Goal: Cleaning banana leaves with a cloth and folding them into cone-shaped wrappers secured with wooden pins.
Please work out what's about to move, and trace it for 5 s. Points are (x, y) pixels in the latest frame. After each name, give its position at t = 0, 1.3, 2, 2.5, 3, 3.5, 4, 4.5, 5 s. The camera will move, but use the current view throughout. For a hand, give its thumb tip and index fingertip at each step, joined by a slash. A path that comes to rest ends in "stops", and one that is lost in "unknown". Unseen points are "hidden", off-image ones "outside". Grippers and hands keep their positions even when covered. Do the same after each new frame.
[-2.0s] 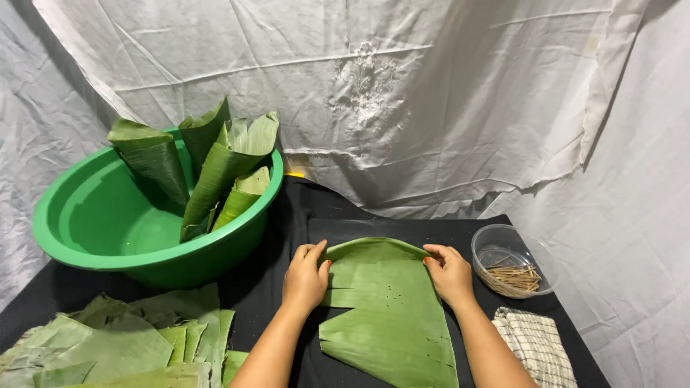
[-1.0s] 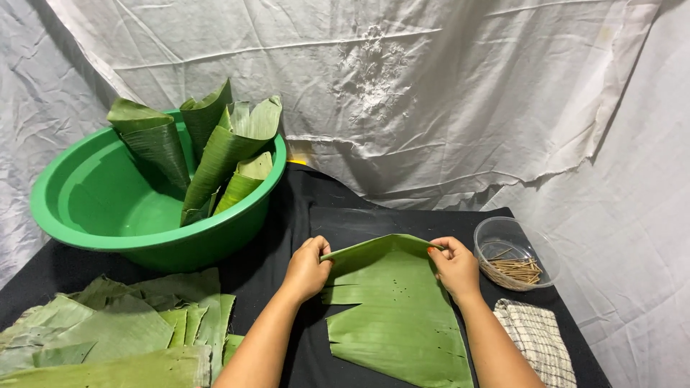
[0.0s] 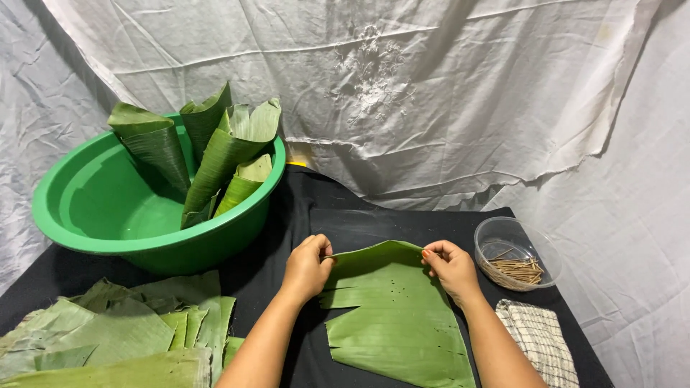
split green banana leaf: (390, 305) (393, 303) (387, 289) (384, 291) (384, 290) (385, 286) (381, 278) (366, 261) (369, 266)
left hand: (330, 262)/(328, 260) (333, 259)/(338, 260) (336, 254)/(338, 260) (333, 249)/(337, 250) (334, 253)/(336, 254) (322, 250)/(323, 253) (327, 261)/(330, 254) (310, 252)/(311, 250) (324, 243)/(319, 248)
right hand: (424, 252)/(423, 250) (434, 241)/(425, 245) (401, 258)/(400, 242) (414, 250)/(409, 242) (408, 250)/(403, 237) (394, 264)/(387, 248) (411, 255)/(420, 228) (412, 258)/(416, 238) (417, 281)/(399, 263)

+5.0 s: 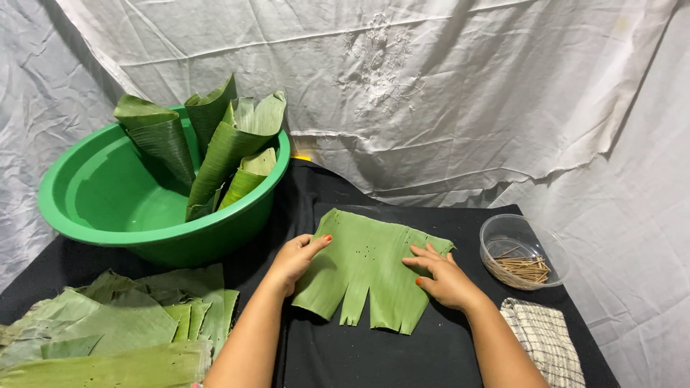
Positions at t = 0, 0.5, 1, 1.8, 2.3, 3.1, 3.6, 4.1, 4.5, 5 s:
split green banana leaf: (372, 264) (372, 269) (369, 274) (373, 272) (371, 269) (378, 270) (369, 265) (369, 264) (377, 258) (382, 246)
left hand: (328, 240)/(323, 245) (325, 247)/(324, 239) (321, 257)/(324, 249) (315, 253)/(312, 245) (317, 251)/(312, 232) (331, 254)/(331, 247) (328, 253)/(323, 232) (326, 249)/(291, 220) (329, 239)/(295, 217) (364, 278)/(360, 223)
right hand: (420, 280)/(402, 261) (438, 265)/(440, 246) (430, 264)/(439, 238) (436, 257)/(446, 245) (427, 256)/(432, 250) (424, 247)/(435, 235) (404, 278)/(390, 246) (393, 285)/(385, 257) (401, 277)/(387, 258) (419, 255)/(433, 217)

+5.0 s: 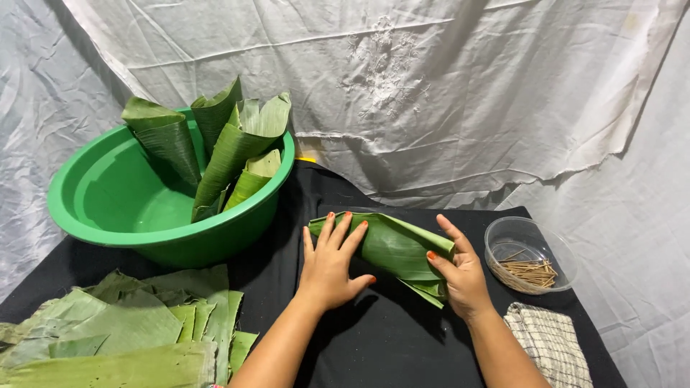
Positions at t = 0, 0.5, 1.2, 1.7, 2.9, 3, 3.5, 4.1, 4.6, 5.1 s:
split green banana leaf: (388, 248) (407, 269) (413, 282) (415, 280) (408, 283) (407, 281) (415, 278) stops
left hand: (370, 279)/(365, 224) (364, 282)/(372, 250) (374, 313)/(365, 290) (367, 305)/(365, 275) (353, 283)/(352, 284) (354, 281)/(358, 276) (362, 274)/(366, 280) (372, 304)/(375, 282) (364, 300)/(373, 286) (359, 301)/(370, 286)
right hand: (426, 257)/(440, 218) (443, 255)/(446, 224) (447, 247)/(448, 254) (448, 249)/(457, 247) (460, 253)/(450, 229) (460, 252)/(453, 228) (464, 248)/(461, 226) (463, 249)/(458, 226) (457, 247)/(454, 226) (455, 247)/(451, 228)

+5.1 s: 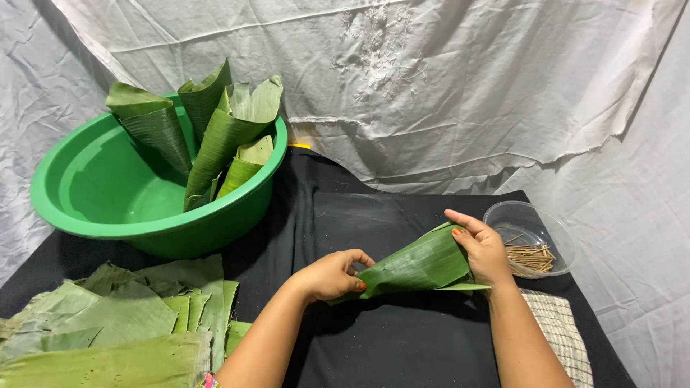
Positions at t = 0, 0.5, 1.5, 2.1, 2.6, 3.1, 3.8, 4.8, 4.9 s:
split green banana leaf: (417, 265) (420, 260) (421, 261) (422, 260) (421, 259) (422, 263) (425, 263) (405, 228) (398, 219)
left hand: (360, 286)/(371, 271) (369, 293)/(374, 256) (347, 283)/(371, 252) (367, 284)/(368, 264) (363, 282)/(368, 264) (358, 289)/(368, 282) (357, 303)/(370, 283) (351, 243)/(350, 241) (344, 241)/(344, 243)
right hand: (456, 231)/(452, 212) (464, 230)/(460, 210) (463, 232)/(461, 212) (462, 231)/(461, 211) (463, 233)/(461, 213) (461, 235)/(458, 215) (460, 235)/(457, 214) (515, 215)/(497, 193) (503, 215)/(496, 196)

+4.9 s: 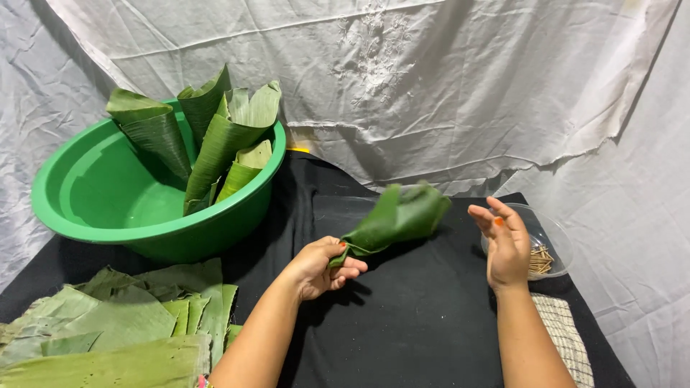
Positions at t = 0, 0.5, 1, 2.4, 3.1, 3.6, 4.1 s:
split green banana leaf: (395, 221) (390, 225) (397, 224) (411, 216) (434, 228) stops
left hand: (341, 244)/(341, 246) (364, 267)/(366, 269) (371, 272)/(378, 278) (406, 265)/(407, 264) (458, 283)/(459, 272) (457, 279)/(459, 268) (461, 279)/(464, 267)
right hand: (498, 217)/(491, 197) (426, 246)/(424, 236) (398, 266)/(395, 260) (466, 211)/(464, 208) (510, 247)/(504, 249) (515, 239)/(512, 238) (491, 277)/(485, 268)

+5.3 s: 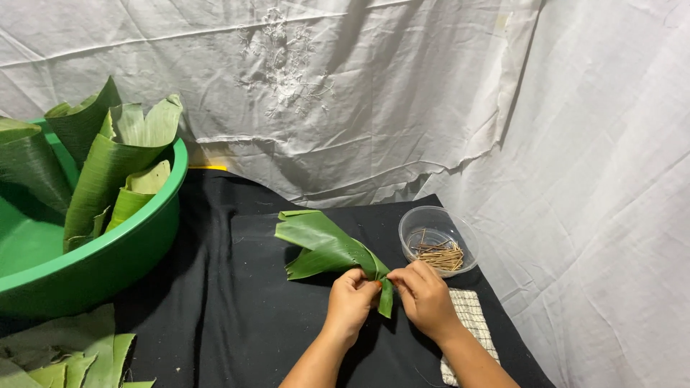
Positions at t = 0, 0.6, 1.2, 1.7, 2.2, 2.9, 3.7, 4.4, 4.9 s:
split green banana leaf: (335, 250) (335, 250) (338, 248) (351, 253) (403, 256) (390, 245) (352, 215) (382, 237) (376, 240)
thin wooden pin: (385, 278) (386, 279) (383, 281) (403, 311) (425, 344) hidden hidden hidden hidden
left hand: (377, 285)/(381, 278) (375, 285)/(383, 283) (373, 288)/(380, 287) (391, 296)/(397, 283) (401, 341)/(410, 335) (366, 295)/(371, 272) (372, 290)/(354, 241) (384, 300)/(378, 288) (374, 301)/(375, 260)
right hand: (396, 283)/(391, 278) (399, 285)/(392, 280) (397, 291)/(389, 284) (419, 268)/(392, 255) (422, 293)/(413, 237) (383, 271)/(413, 212) (400, 239)/(394, 207) (366, 267)/(413, 216) (413, 271)/(394, 206)

